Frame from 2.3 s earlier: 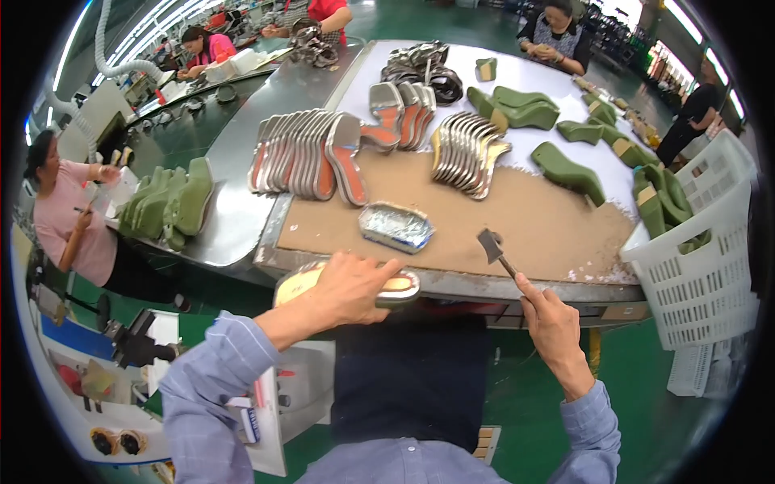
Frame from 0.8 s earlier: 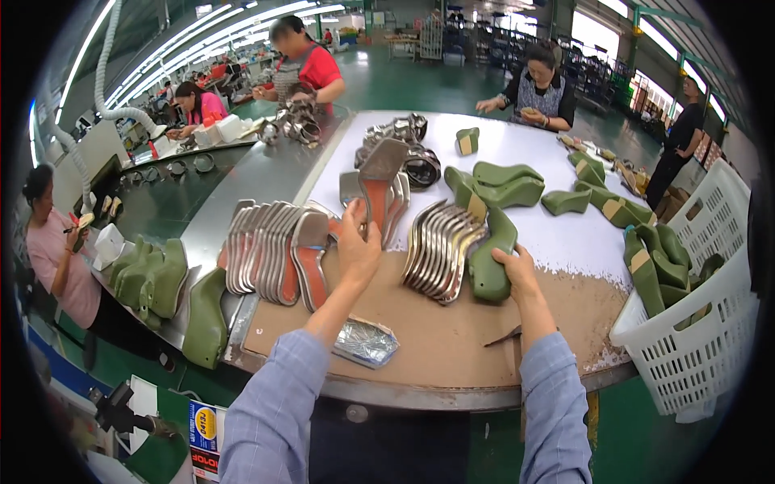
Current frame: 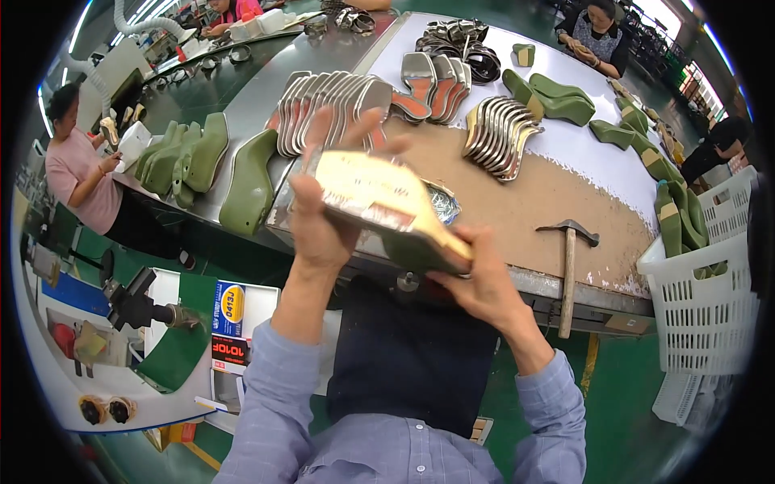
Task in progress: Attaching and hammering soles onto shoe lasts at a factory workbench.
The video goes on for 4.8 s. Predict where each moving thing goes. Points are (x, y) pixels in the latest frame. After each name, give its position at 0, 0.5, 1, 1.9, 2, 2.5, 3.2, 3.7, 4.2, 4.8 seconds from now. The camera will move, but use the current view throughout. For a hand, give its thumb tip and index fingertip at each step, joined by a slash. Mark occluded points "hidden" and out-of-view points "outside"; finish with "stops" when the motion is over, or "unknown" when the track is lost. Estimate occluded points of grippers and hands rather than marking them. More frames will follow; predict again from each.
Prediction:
hammer with wooden handle: (569, 264) (569, 264) (569, 264) (582, 269) (553, 275) (477, 285) (632, 219) (500, 258) (487, 283) (567, 225)
green shoe last: (406, 242) (371, 261) (373, 254) (365, 260) (367, 260) (366, 259) (365, 261) (366, 262) (369, 260) (360, 259)
silver-edged insole: (385, 203) (365, 267) (367, 266) (366, 258) (368, 258) (366, 256) (366, 259) (367, 260) (369, 258) (363, 257)
left hand: (298, 166)/(344, 107) (417, 212)/(422, 200) (431, 190)/(433, 184) (405, 269)/(405, 262) (413, 275)/(412, 268) (418, 280)/(415, 264) (397, 292)/(390, 255) (400, 292)/(391, 256) (400, 290)/(392, 253) (387, 287)/(390, 252)
right hand: (432, 275)/(457, 229) (411, 294)/(410, 253) (409, 293)/(409, 252) (563, 312)/(577, 284) (546, 326)/(558, 294) (495, 343)/(500, 308) (570, 327)/(597, 278) (535, 323)/(549, 277) (531, 318)/(524, 289) (597, 240)/(587, 229)

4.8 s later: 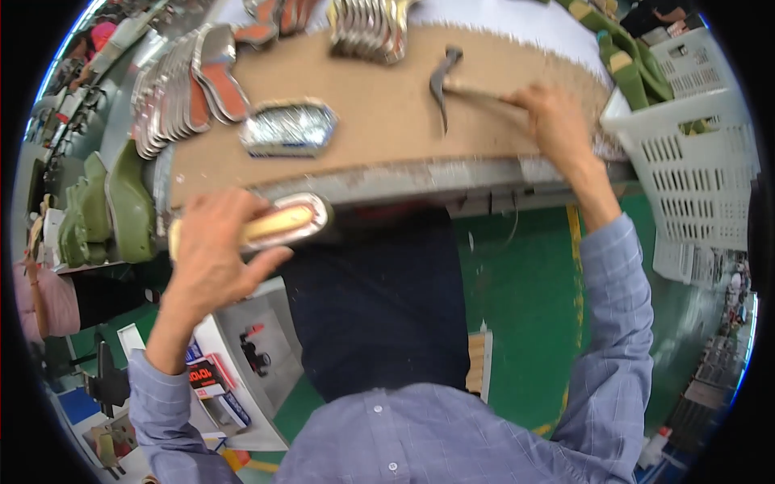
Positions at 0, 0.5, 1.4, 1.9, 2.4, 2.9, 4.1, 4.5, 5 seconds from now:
hammer with wooden handle: (482, 94) (482, 103) (482, 103) (482, 103) (482, 103) (482, 103) (445, 149) (373, 149) (499, 183)
green shoe last: (254, 227) (250, 259) (264, 231) (264, 231) (268, 225) (257, 241) (256, 233) (255, 228) (257, 243)
silver-edged insole: (252, 225) (242, 269) (260, 234) (260, 234) (263, 231) (255, 238) (255, 231) (256, 225) (259, 242)
dark metal scissors: hidden hidden (468, 333) (396, 146) (385, 161) (490, 217) hidden hidden hidden
left hand: (277, 252)/(259, 212) (255, 239)/(244, 191) (297, 118)/(299, 112) (251, 201)/(249, 185) (265, 210)/(260, 204) (275, 225)/(276, 213) (298, 216)/(294, 212) (316, 231)/(298, 211) (279, 263)/(269, 215)
right hand: (529, 102)/(510, 92) (470, 226)/(475, 222) (456, 334)/(451, 321) (394, 190)/(393, 103) (387, 114)/(388, 97) (496, 209)/(486, 204) (489, 201)/(468, 155) (441, 219)/(415, 163) (504, 239)/(510, 191)

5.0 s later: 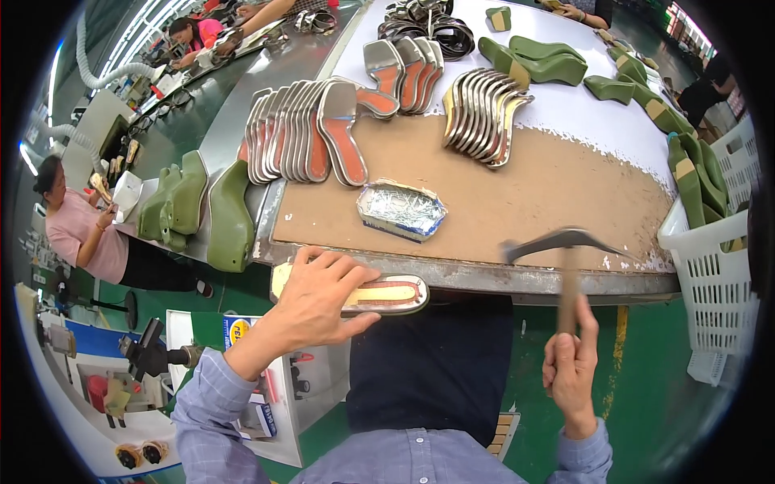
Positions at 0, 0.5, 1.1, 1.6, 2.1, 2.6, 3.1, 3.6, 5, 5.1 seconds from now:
hammer with wooden handle: (568, 290) (543, 270) (467, 296) (470, 278) (560, 221) stops
green shoe last with insole: (229, 215) (229, 215) (229, 215) (229, 215) (223, 196) (195, 198) (188, 194) stops
green shoe last: (350, 290) (349, 287) (349, 283) (341, 289) (335, 284) (224, 196) (218, 197) stops
silver-edged insole with yellow underside: hidden hidden hidden hidden (188, 140) (188, 140) (248, 115) (221, 68) (331, 110) (331, 113)
left hand: (372, 317)/(374, 275) (373, 312)/(371, 274) (379, 311)/(376, 274) (376, 311)/(372, 274) (237, 233)/(206, 206) (236, 212)/(212, 187) (255, 144)/(247, 139) (227, 99)/(217, 99) (265, 141)/(250, 148) (272, 141)/(258, 149)
right hand: (560, 338)/(575, 298) (550, 339)/(569, 298) (512, 346)/(513, 311) (496, 332)/(482, 302) (400, 321)/(374, 283) (251, 233)/(256, 219) (464, 296)/(463, 281) (560, 294)/(558, 283) (517, 43)/(528, 47) (505, 33)/(515, 32)

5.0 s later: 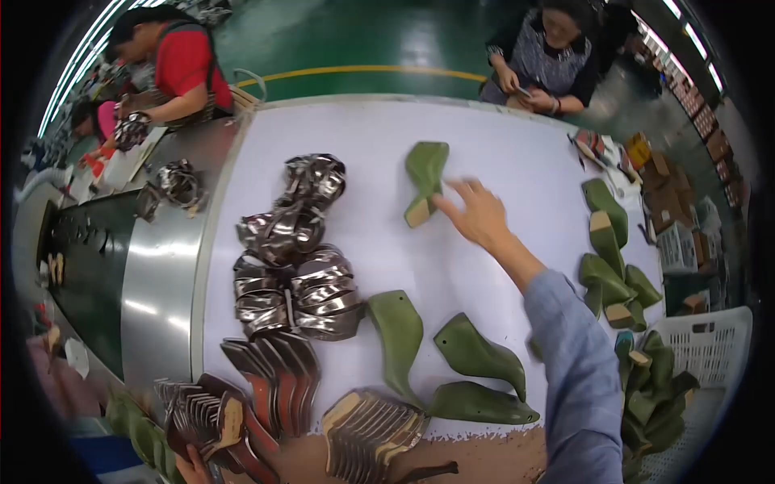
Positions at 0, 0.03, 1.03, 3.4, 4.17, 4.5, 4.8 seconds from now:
silver-edged insole with yellow underside: (223, 433) (224, 432) hidden (223, 459) stops
green shoe last with tan toe: (425, 178) (423, 179) (427, 327) hidden hidden hidden hidden
green shoe last with tan toe: (605, 208) (605, 208) (581, 225) outside outside outside outside
green shoe last with insole: (146, 457) (146, 457) (146, 457) (146, 457) (139, 435) (118, 408) (107, 422)
green shoe last with insole: (141, 466) (141, 466) (141, 466) (141, 466) (135, 448) (112, 418) (107, 435)
left hand: (189, 453)/(177, 441) (193, 449)/(182, 439) (198, 450)/(183, 440) outside (156, 441)/(148, 439) (124, 413)/(117, 416) (111, 408)/(104, 409)
right hand: (439, 233)/(456, 225) (423, 209)/(441, 191) (598, 248)/(604, 232) outside/(296, 476) outside outside outside

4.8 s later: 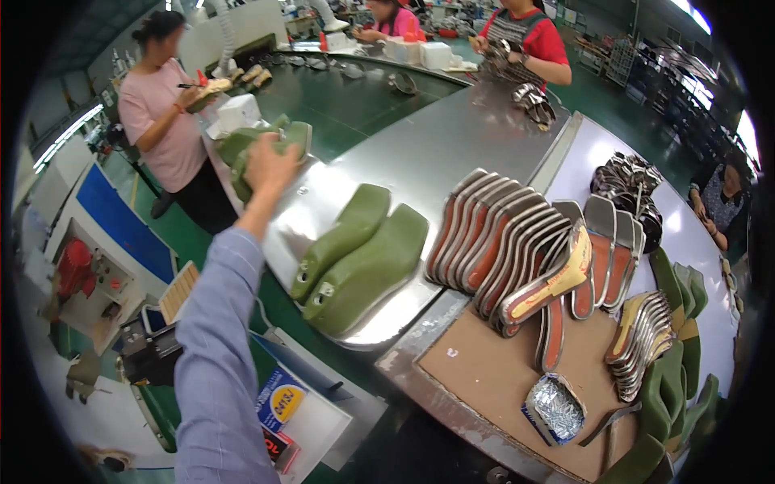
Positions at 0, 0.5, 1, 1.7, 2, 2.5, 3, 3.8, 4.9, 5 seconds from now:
hammer with wooden handle: (609, 438) (609, 438) (609, 438) (609, 438) (609, 438) (609, 438) (604, 431) outside outside outside
green shoe last with insole: (343, 238) (345, 224) (283, 160) (285, 184) stops
green shoe last: (367, 270) (374, 253) (303, 185) (307, 204) stops
green shoe last with tan toe: (634, 465) (643, 462) outside (470, 436) (488, 439) (479, 439) (485, 454) (475, 448) stops
silver-edged insole: hidden hidden outside (458, 445) (481, 446) (472, 446) (480, 462) (473, 456) (485, 448) (481, 447)
green shoe last with insole: (286, 150) (275, 166) hidden hidden hidden hidden hidden hidden hidden hidden
left hand: (296, 158)/(277, 151) (339, 279)/(311, 252) (282, 171)/(259, 150) (534, 383)/(533, 380) (544, 390)/(546, 385) (586, 399)/(585, 392) (529, 462)/(533, 452) (523, 467)/(523, 456) (484, 472)/(515, 446) (482, 472)/(511, 445)
right hand: outside outside outside (481, 471)/(516, 437) (489, 469)/(523, 438) (490, 469)/(521, 437) (594, 463)/(614, 442) outside outside outside

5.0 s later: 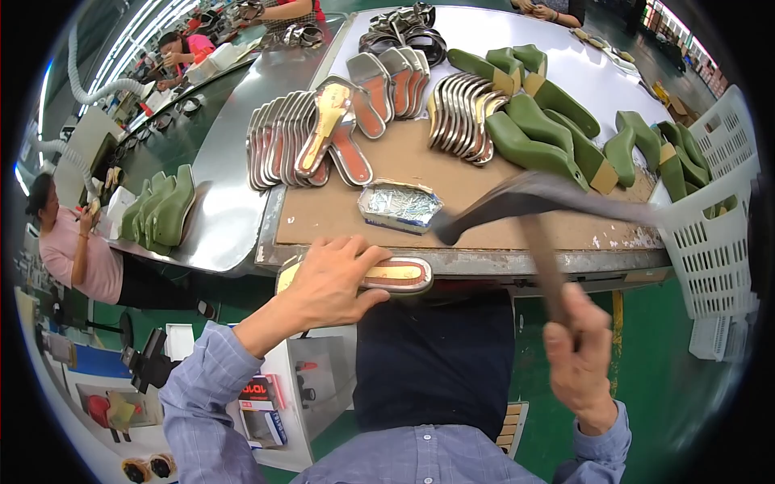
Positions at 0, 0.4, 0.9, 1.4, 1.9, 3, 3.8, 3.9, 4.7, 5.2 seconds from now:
hammer with wooden handle: (541, 254) (498, 250) (609, 268) (533, 278) (516, 239) stops
green shoe last with tan toe: (355, 276) (353, 277) (353, 275) (354, 276) (221, 195) (204, 216) stops
green shoe last with tan toe: (533, 150) (533, 150) (533, 150) (533, 150) (533, 150) (614, 273) (420, 93) (367, 139) (366, 276) (368, 269)
silver-edged insole: hidden hidden hidden hidden hidden (454, 102) (329, 100) (296, 104) (371, 285) (367, 282)
left hand: (382, 297)/(384, 258) (384, 297)/(386, 257) (388, 294)/(385, 257) (390, 295)/(384, 255) (227, 197)/(211, 181) (449, 117)/(426, 105) (411, 112)/(426, 99) (345, 109)/(408, 98) (411, 211)/(410, 199) (411, 196)/(414, 187)
right hand: (554, 330)/(566, 297) (526, 325)/(535, 290) (540, 338)/(581, 309) (517, 326)/(526, 304) (561, 229)/(572, 204) (630, 338)/(602, 285) (442, 184)/(484, 124) (417, 196)/(451, 132) (407, 304)/(400, 272) (406, 301)/(398, 269)

